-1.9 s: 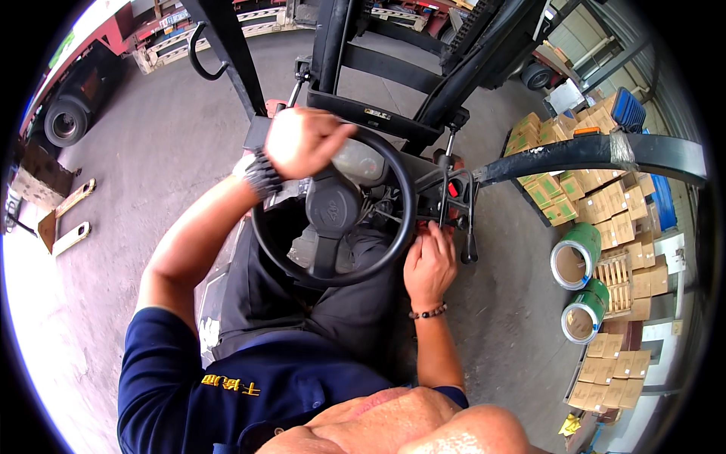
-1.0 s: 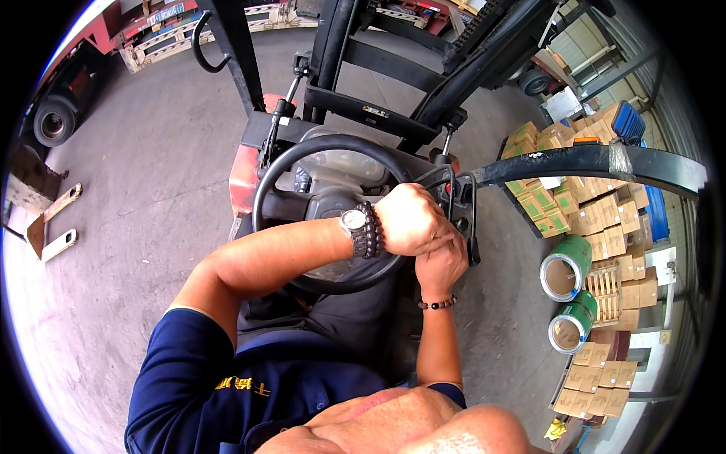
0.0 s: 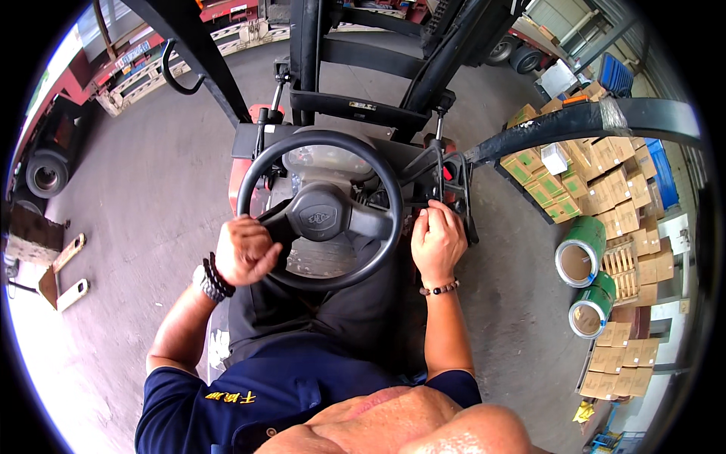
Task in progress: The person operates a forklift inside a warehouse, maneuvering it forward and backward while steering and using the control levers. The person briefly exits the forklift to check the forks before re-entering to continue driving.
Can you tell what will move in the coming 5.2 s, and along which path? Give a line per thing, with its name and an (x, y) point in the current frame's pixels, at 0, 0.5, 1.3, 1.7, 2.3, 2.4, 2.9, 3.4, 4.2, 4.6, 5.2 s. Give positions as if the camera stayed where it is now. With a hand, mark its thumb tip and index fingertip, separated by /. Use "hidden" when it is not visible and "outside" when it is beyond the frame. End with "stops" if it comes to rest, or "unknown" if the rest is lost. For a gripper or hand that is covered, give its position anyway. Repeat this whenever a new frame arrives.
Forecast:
black lift control lever: (440, 187) (431, 185) (444, 166) (431, 189) (442, 218) (442, 218) (442, 218) (442, 218) hidden hidden hidden
left hand: (279, 250)/(258, 258) (306, 292)/(291, 294) (322, 138)/(298, 156) (340, 154)/(314, 160) (294, 175)/(291, 144) (224, 172)/(220, 154) (199, 279)/(200, 285) (197, 334)/(195, 340) (184, 348)/(184, 352) (179, 342)/(182, 348) (173, 321)/(175, 328)
right hand: (423, 211)/(426, 215) (416, 209)/(419, 212) (436, 185)/(439, 187) (412, 220)/(414, 216) (419, 246)/(442, 231) (412, 235)/(435, 219) (428, 188)/(437, 194) (394, 270)/(413, 251) (130, 130)/(122, 116) (127, 125)/(131, 120) (108, 149)/(114, 148)

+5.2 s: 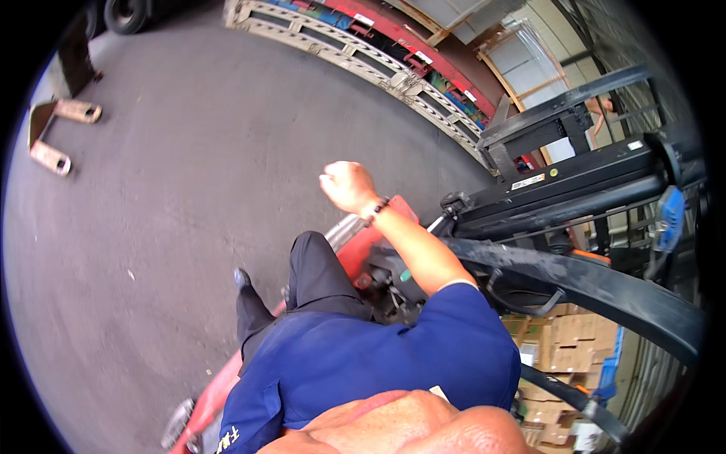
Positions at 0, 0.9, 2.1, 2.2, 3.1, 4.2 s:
steel forklift fork: hidden (486, 97) (505, 132) stops
left hand: (237, 393)/(234, 398) (372, 78)/(367, 81) (508, 127)/(506, 125) (509, 127)/(506, 124) (507, 130)/(511, 132) (505, 132)/(508, 135)
right hand: (322, 182)/(330, 188) (438, 103)/(439, 108) (503, 136)/(499, 132) (505, 137)/(500, 133) (506, 139)/(510, 143) (538, 128)/(540, 128)

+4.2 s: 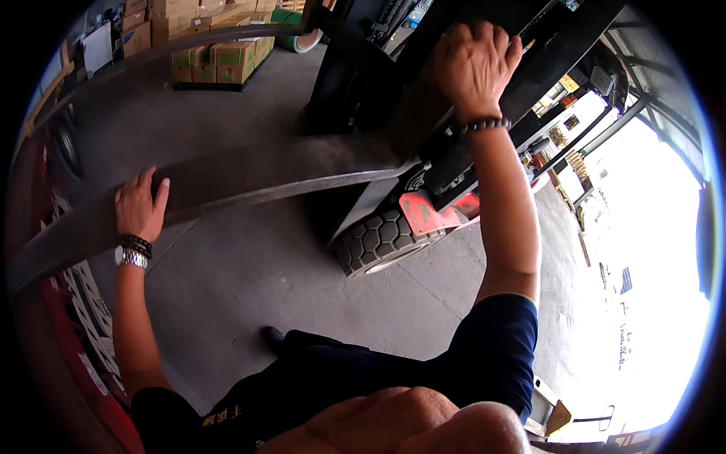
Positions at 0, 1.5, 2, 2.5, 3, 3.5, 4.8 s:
steel forklift fork: (244, 176) (144, 175) (145, 168) (190, 118) (312, 135) (312, 135) hidden
left hand: (161, 179)/(149, 167) (142, 150)/(139, 160) (143, 142)/(139, 154) (170, 115)/(167, 118) (316, 306)/(315, 324) (508, 234)/(502, 239) (554, 128)/(551, 127)

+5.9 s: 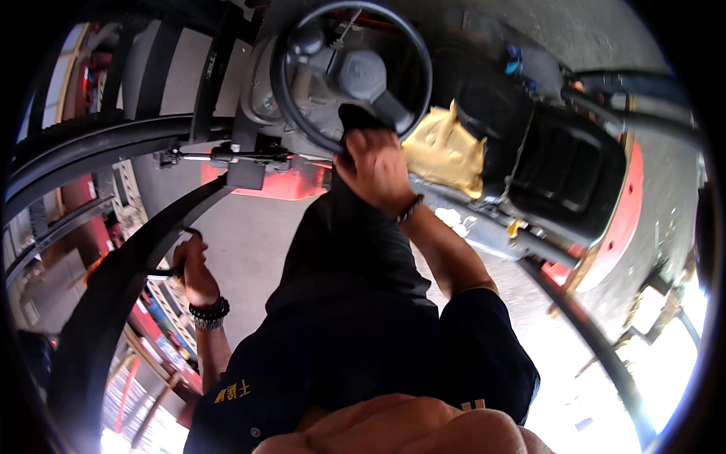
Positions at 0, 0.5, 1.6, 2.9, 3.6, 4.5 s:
black steering wheel: (355, 77) (367, 84) (397, 111) (406, 90) (410, 114) (450, 180)
black lift control lever: hidden outside outside outside outside (417, 22)
black tilt control lever: hidden outside outside outside outside (459, 10)
left hand: (191, 244)/(200, 249) (201, 289)/(202, 282) (458, 126)/(450, 121) (374, 146)/(385, 162) (377, 160)/(391, 176) (415, 197)/(423, 217)
right hand: (337, 158)/(350, 142) (453, 92)/(460, 91) outside outside outside (459, 52)/(441, 44)

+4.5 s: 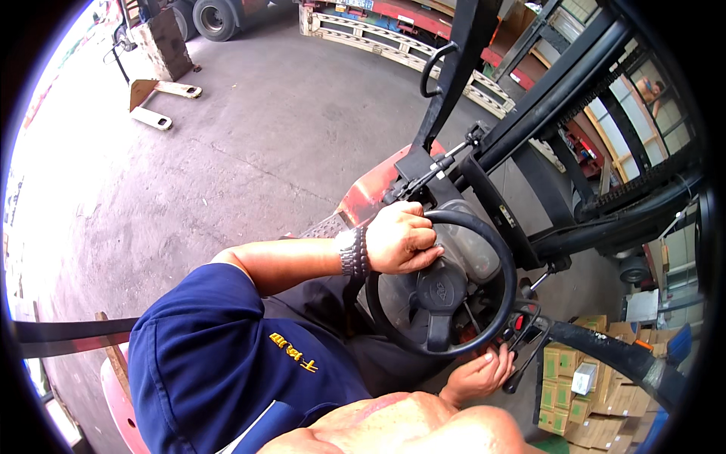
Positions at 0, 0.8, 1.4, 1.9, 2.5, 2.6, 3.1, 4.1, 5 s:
black steering wheel: (440, 284) (472, 286) (470, 283) (463, 285) (464, 282) (468, 280) (468, 278) (465, 283) (471, 277)
black lift control lever: (513, 343) (529, 347) (529, 347) (529, 347) (537, 328) (539, 327) (537, 328) (543, 324) (521, 345)
black tilt control lever: (523, 369) (544, 353) (563, 337) (546, 345) (539, 356) (539, 356) (539, 356) (539, 356) (546, 343)
left hand: (436, 251)/(415, 247) (459, 250)/(442, 249) (524, 349)/(519, 336) (483, 371)/(481, 359) (418, 303)/(406, 293) (420, 298)/(408, 288) (461, 240)/(442, 234) (427, 355)/(420, 344) (483, 225)/(462, 223)
right hand: (494, 357)/(492, 353) (526, 373)/(531, 365) (571, 348)/(564, 341) (546, 360)/(541, 354) (514, 340)/(513, 341) (516, 338)/(514, 340) (514, 338)/(513, 340) (525, 332)/(522, 334) (537, 349)/(542, 351)

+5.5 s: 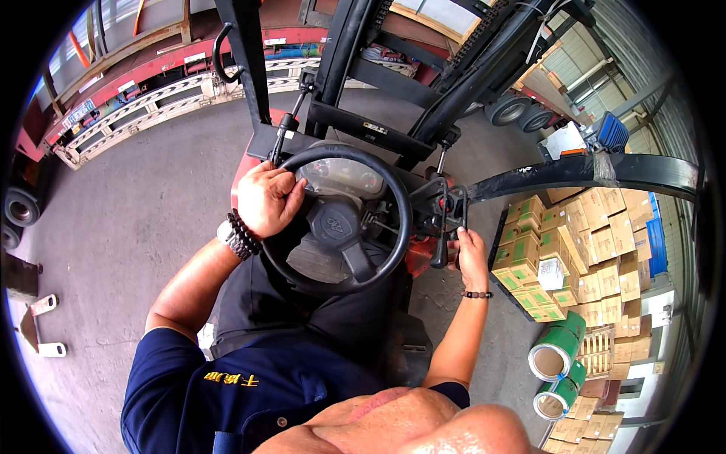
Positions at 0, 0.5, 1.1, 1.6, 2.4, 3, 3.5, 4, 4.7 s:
black tilt control lever: (465, 218) (462, 222) (459, 230) (458, 229) (460, 228) (457, 231) stops
left hand: (301, 181)/(281, 196) (299, 234)/(281, 243) (365, 307)/(345, 304) (363, 306)/(344, 304) unknown
right hand: (459, 228)/(452, 233) (456, 231)/(450, 236) (456, 245)/(448, 246) (455, 246)/(446, 247) (456, 244)/(448, 245) (453, 248)/(445, 248) (446, 252)/(438, 252) stops

